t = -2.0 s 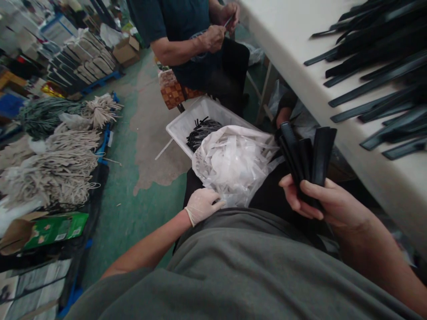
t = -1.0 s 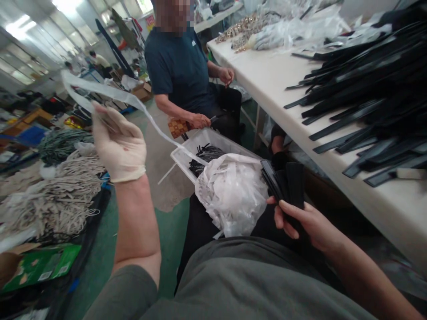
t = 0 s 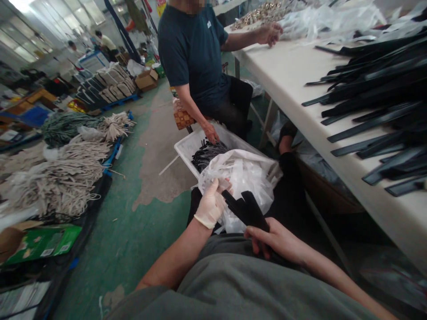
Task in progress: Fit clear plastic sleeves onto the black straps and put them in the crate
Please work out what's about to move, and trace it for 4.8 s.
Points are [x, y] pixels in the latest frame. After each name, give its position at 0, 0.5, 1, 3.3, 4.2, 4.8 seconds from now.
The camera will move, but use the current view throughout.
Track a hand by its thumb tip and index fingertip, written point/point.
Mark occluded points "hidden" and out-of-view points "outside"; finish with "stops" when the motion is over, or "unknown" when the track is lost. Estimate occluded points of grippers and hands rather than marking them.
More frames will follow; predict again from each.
bunch of black straps: [251, 212] [257, 204] [251, 211] hidden [235, 205] [227, 202]
clear plastic sleeve: [222, 190] [225, 190] [221, 187] [187, 183] [188, 200] [202, 204]
black strap: hidden hidden hidden [223, 202] [218, 211] [220, 211]
left hand: [216, 178]/[220, 179] [218, 181]/[221, 183] [216, 175]/[218, 180] [205, 189]/[208, 189] [204, 204]/[204, 205] [221, 210]/[220, 212]
right hand: [243, 227]/[247, 241] [248, 216]/[248, 228] [245, 221]/[249, 234] unknown

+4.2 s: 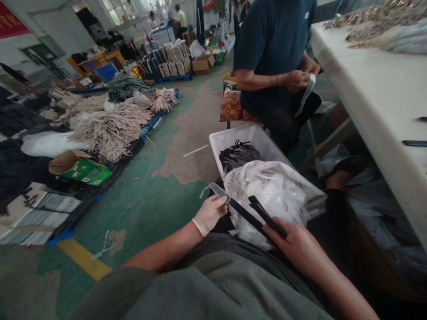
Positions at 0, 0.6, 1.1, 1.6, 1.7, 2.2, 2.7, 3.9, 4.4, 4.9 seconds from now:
bunch of black straps: [267, 218] [258, 210] [291, 211] [313, 233] [371, 251] [361, 203] [370, 192] hidden [340, 221] [324, 227]
clear plastic sleeve: [218, 190] [231, 200] [232, 201] [245, 219] [251, 224] [256, 261] [276, 264] hidden hidden hidden
black strap: [246, 214] [248, 216] [252, 218] [245, 219] [251, 224] [256, 261] [276, 264] hidden hidden hidden
left hand: [234, 202]/[230, 202] [251, 215]/[246, 216] [248, 212]/[242, 215] [220, 190]/[230, 195] [201, 178]/[211, 179] [253, 198]/[256, 198] unknown
right hand: [260, 222]/[264, 233] [261, 221]/[263, 231] [273, 219]/[267, 221] [283, 236]/[277, 237] [308, 247]/[298, 248] [324, 210]/[299, 198] [334, 203]/[312, 196] unknown

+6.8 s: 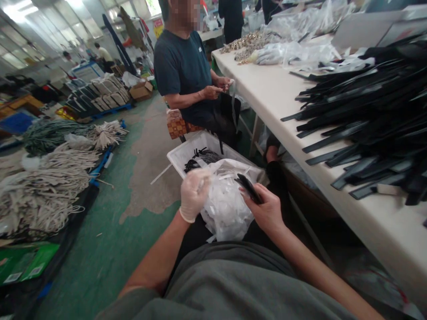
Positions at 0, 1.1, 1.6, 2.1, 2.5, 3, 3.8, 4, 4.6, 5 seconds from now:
bunch of black straps: [250, 189] [241, 195] [248, 197] [244, 206] [244, 205] [242, 203] [242, 216] [232, 206] [219, 220] [220, 215]
clear plastic sleeve: [217, 180] [226, 198] [218, 194] [219, 194] [219, 194] [221, 197] [192, 193] [199, 199] [178, 212] [182, 210]
black strap: hidden hidden hidden hidden [231, 201] [231, 205] [215, 214] [211, 208] [203, 224] [205, 221]
left hand: [209, 180]/[211, 176] [224, 192]/[229, 194] [217, 186]/[215, 192] [215, 182]/[213, 188] [216, 184]/[216, 188] [223, 190]/[224, 193] [195, 193]/[195, 193] [215, 210]/[218, 210] [191, 216]/[191, 218] [193, 214]/[192, 216]
right hand: [244, 194]/[240, 192] [231, 206]/[233, 208] [246, 202]/[238, 212] [244, 211]/[239, 232] [237, 214]/[240, 224] [234, 212]/[238, 220] [232, 230]/[237, 236] [224, 217]/[227, 222] [211, 229]/[219, 236] [213, 226]/[222, 235]

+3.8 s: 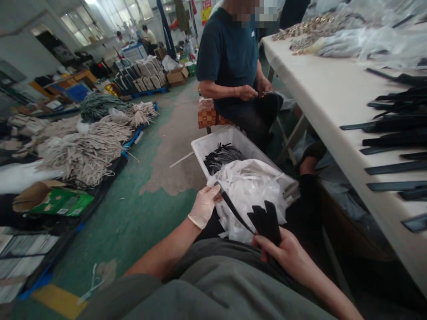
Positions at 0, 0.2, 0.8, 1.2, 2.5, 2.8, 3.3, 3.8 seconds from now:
bunch of black straps: [267, 224] [258, 210] [238, 220] [240, 216] [261, 208] [265, 231] [298, 239] [298, 199]
clear plastic sleeve: [216, 186] [222, 194] [198, 200] [201, 200] [212, 204] [214, 205] [231, 227] [226, 257]
black strap: [236, 213] [232, 206] [220, 219] [223, 217] [240, 221] [236, 220] [231, 227] [226, 257]
left hand: [220, 187]/[218, 187] [238, 209]/[239, 210] [211, 208]/[209, 210] [212, 206]/[210, 208] [231, 213]/[226, 217] [227, 212]/[223, 214] [207, 196]/[218, 198] [222, 192]/[227, 193]
right hand: [253, 235]/[256, 243] [247, 220]/[247, 225] [229, 226]/[236, 236] [231, 224]/[238, 235] [247, 213]/[245, 216] [252, 230]/[244, 221] [262, 233]/[259, 236] [271, 204]/[264, 200]

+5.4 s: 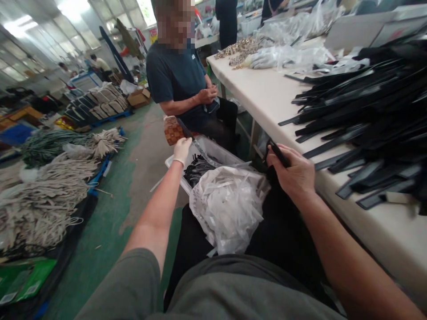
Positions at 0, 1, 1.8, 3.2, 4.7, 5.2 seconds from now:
bunch of black straps: [279, 155] [266, 196] [240, 208] [236, 211] [236, 218] [213, 219]
clear plastic sleeve: hidden [209, 171] [187, 151] [215, 205] [194, 208] [174, 218]
black strap: hidden hidden hidden hidden [218, 219] [197, 225]
left hand: [191, 137]/[191, 140] [216, 186]/[220, 190] [186, 145]/[195, 147] [210, 193]/[210, 200] [206, 210]/[207, 212] [199, 224]/[206, 223]
right hand: [270, 155]/[268, 148] [251, 206]/[243, 206] [228, 223]/[228, 230] [230, 220]/[228, 238] [226, 225]/[236, 239] [211, 228]/[218, 236]

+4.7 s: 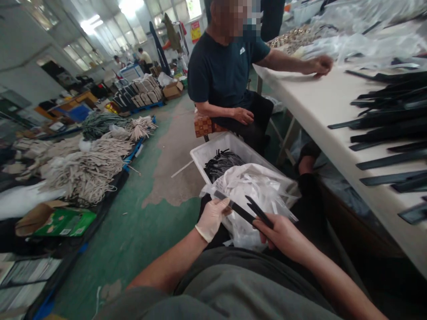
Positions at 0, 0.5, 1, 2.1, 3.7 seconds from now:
bunch of black straps: [260, 214] [235, 210] [241, 215] [250, 213] [292, 201]
clear plastic sleeve: [220, 196] [199, 201] [201, 204] [212, 204] [208, 207]
black strap: [242, 212] [218, 212] [224, 216] [235, 218] [208, 207]
left hand: [232, 200]/[230, 202] [222, 212]/[227, 213] [213, 208]/[217, 208] [226, 209]/[231, 210] [206, 183]/[208, 180]
right hand: [249, 219]/[257, 234] [233, 218]/[238, 228] [233, 220]/[241, 233] [241, 220]/[239, 221] [275, 207]/[259, 203]

